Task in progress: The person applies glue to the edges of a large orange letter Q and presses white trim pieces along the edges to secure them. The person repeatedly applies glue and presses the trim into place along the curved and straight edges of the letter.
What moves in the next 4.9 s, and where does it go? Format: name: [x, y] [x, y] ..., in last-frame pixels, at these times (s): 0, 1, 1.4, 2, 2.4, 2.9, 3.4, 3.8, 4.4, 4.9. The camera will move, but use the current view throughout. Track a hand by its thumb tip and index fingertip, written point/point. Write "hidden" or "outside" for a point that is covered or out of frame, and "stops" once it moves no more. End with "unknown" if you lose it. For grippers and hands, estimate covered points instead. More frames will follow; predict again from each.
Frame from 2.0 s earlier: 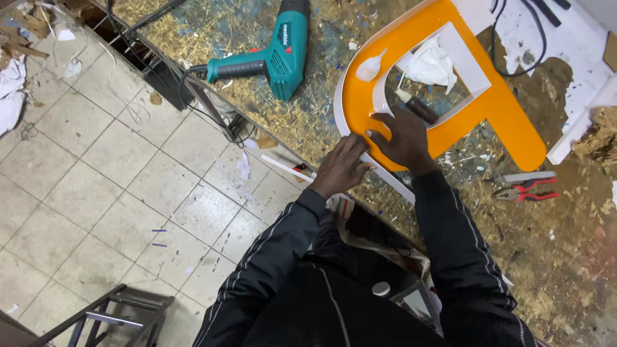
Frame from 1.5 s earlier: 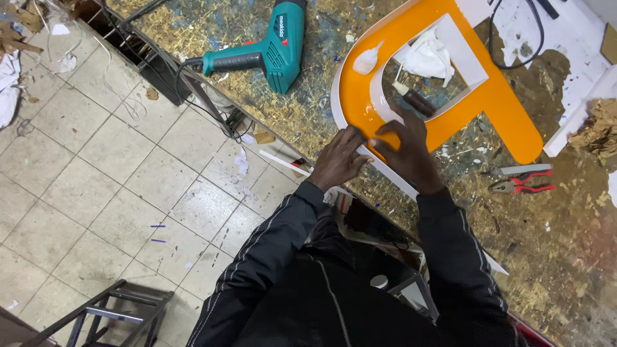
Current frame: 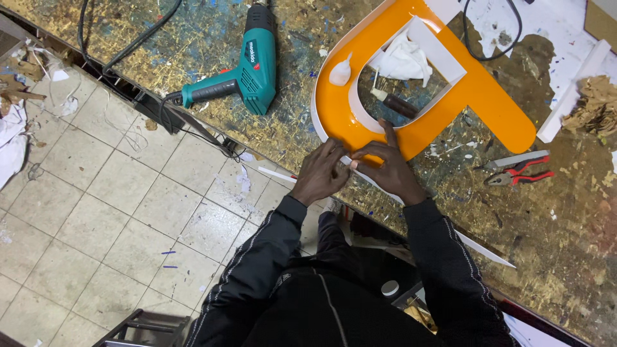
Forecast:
large orange letter: [434, 120] [434, 120] [434, 120] [434, 120] [434, 120] [434, 120] [434, 120] [428, 119] [445, 123] [447, 123]
long white trim strip: [349, 164] [345, 156] [343, 159] [344, 159] [342, 159] [347, 162] [347, 160] [345, 158] [362, 165] [364, 166]
left hand: [351, 168]/[349, 154] [313, 126]/[323, 124] [317, 121]/[323, 124] [316, 120]/[320, 125] [318, 121]/[321, 125] [332, 137]/[321, 123] [332, 136]/[318, 122] [331, 139]/[313, 87] [337, 151]/[332, 98] [335, 152]/[336, 103]
right hand: [350, 162]/[351, 158] [353, 160]/[348, 157] [352, 162]/[347, 159] [350, 159]/[347, 156] [346, 159]/[346, 156] [355, 174]/[352, 160] [353, 167]/[360, 167] [352, 164]/[358, 166] [375, 179]/[374, 173] [379, 175]/[369, 166]

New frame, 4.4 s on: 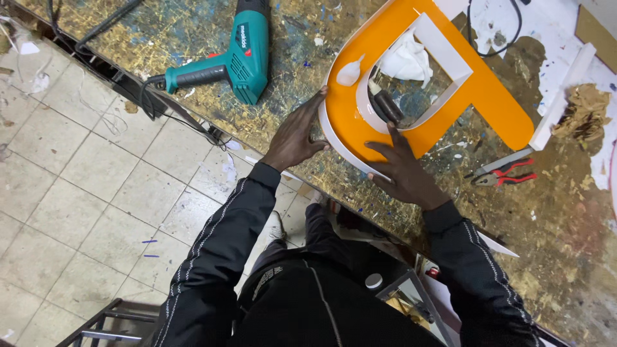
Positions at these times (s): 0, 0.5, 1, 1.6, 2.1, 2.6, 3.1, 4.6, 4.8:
left hand: [329, 146]/[327, 90] [327, 146]/[331, 96] [315, 130]/[333, 105] [322, 120]/[333, 106] [330, 121]/[332, 108] [328, 121]/[331, 108] [343, 131]/[333, 107] [345, 136]/[338, 108] [346, 136]/[340, 107]
right hand: [367, 175]/[366, 170] [371, 172]/[361, 162] [371, 170]/[361, 162] [372, 172]/[362, 160] [371, 173]/[363, 165] [370, 176]/[361, 156] stops

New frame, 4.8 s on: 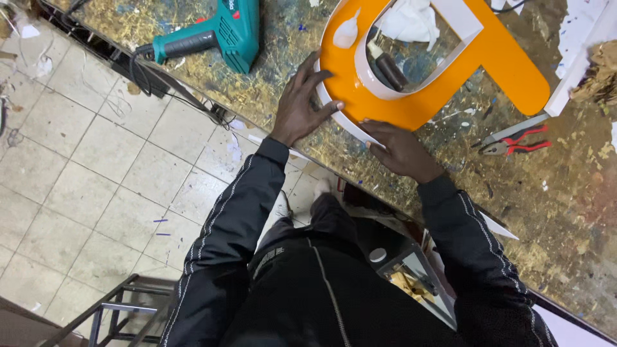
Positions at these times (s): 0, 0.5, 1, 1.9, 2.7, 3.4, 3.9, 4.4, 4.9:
long white trim strip: [358, 133] [357, 133] [356, 134] [354, 131] [351, 130] [351, 131] [346, 127] stops
left hand: [341, 104]/[335, 74] [341, 104]/[334, 69] [342, 103]/[331, 70] [346, 108]/[328, 74] [346, 103]/[330, 73] [343, 105]/[329, 73] [344, 106]/[330, 73] [312, 117]/[304, 104] [312, 103]/[301, 86]
right hand: [369, 147]/[358, 126] [364, 147]/[359, 130] [364, 144]/[358, 132] [363, 140]/[361, 135] [365, 141]/[348, 118] [363, 140]/[342, 121] [366, 137]/[340, 116] [362, 134]/[335, 115] [361, 138]/[339, 119]

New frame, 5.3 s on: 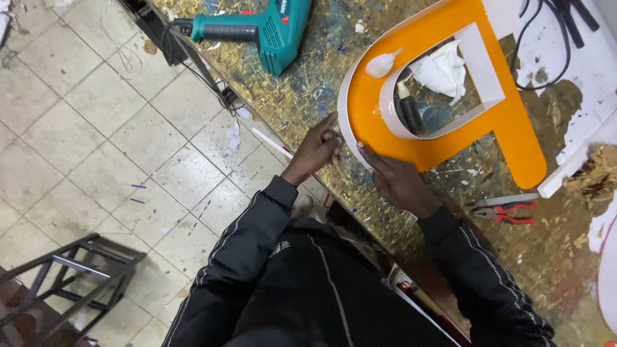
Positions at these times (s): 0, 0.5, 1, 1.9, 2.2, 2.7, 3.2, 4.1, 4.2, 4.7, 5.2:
long white trim strip: [358, 154] [359, 151] [359, 148] [356, 142] [355, 143] [354, 148] [356, 154] [363, 151] [359, 153] [359, 150] [353, 145]
small white glue bottle: [381, 65] [381, 65] [381, 65] [389, 69] [381, 86] [358, 110] [356, 116] [353, 105] [351, 102] [364, 116] [347, 18]
left hand: [339, 139]/[335, 113] [332, 129]/[334, 115] [344, 143]/[346, 137] [388, 77]/[392, 62] [386, 91]/[390, 78] [342, 96]/[372, 103] [358, 105]/[358, 104] [361, 93]/[362, 91] [360, 88]/[361, 87] [343, 91]/[375, 99] [354, 18]/[352, 7]
right hand: [370, 167]/[354, 144] [373, 167]/[355, 141] [377, 168]/[358, 147] [377, 170]/[362, 146] [376, 174]/[359, 146] [369, 179]/[363, 149] [375, 183]/[358, 151] [372, 163]/[360, 148] [371, 170]/[357, 152] [371, 162]/[355, 148] [373, 181]/[360, 146]

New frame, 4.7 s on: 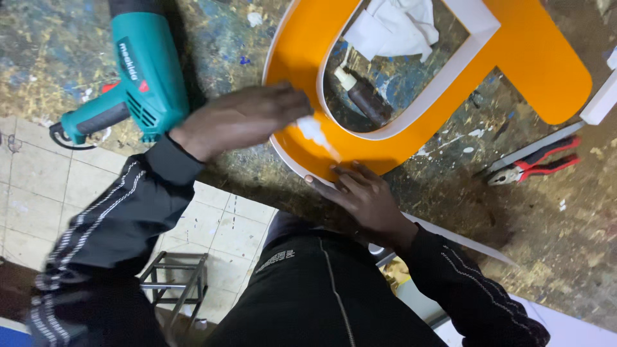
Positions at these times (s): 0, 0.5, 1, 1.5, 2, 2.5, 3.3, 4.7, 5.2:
long white trim strip: [314, 180] [306, 173] [306, 172] [329, 189] [337, 188] [331, 180] [328, 183] [357, 203] [356, 198]
small white glue bottle: [310, 128] [227, 23] stops
dark brown spray bottle with white nozzle: [365, 98] [365, 98] [365, 98] [365, 98] [365, 98] [365, 98] [365, 98] [365, 58] [381, 161]
left hand: [267, 120]/[308, 115] [227, 33]/[220, 12] [242, 115]/[215, 81] [348, 213]/[345, 205] [366, 206]/[361, 195] [364, 194]/[353, 184] [361, 197]/[352, 194] [371, 210]/[355, 194] [369, 205]/[352, 191]
right hand: [333, 187]/[307, 182] [347, 199]/[311, 180] [341, 188]/[310, 176] [339, 190]/[311, 177] [347, 196]/[310, 173] [347, 203]/[311, 175] [342, 202]/[311, 178] [363, 72]/[362, 58] [369, 164]/[365, 171]

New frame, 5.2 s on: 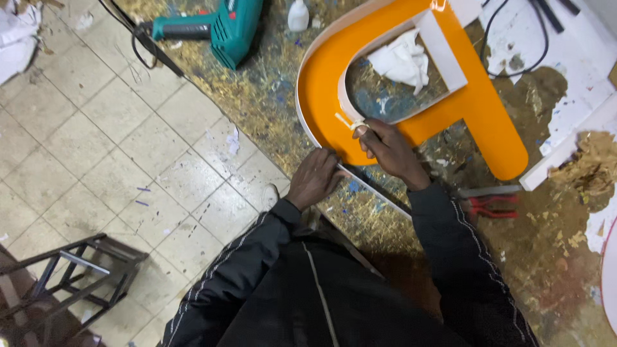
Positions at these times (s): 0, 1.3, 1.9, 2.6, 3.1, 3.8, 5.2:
dark brown spray bottle with white nozzle: [369, 138] [354, 144] [393, 80] [389, 85] [386, 87] [395, 91] [324, 19]
right hand: [362, 126]/[356, 142] [346, 120]/[346, 146] [383, 77]/[379, 65] [373, 90]/[380, 74] [374, 92]/[384, 90] [383, 92]/[392, 94] [310, 16]/[323, 17]

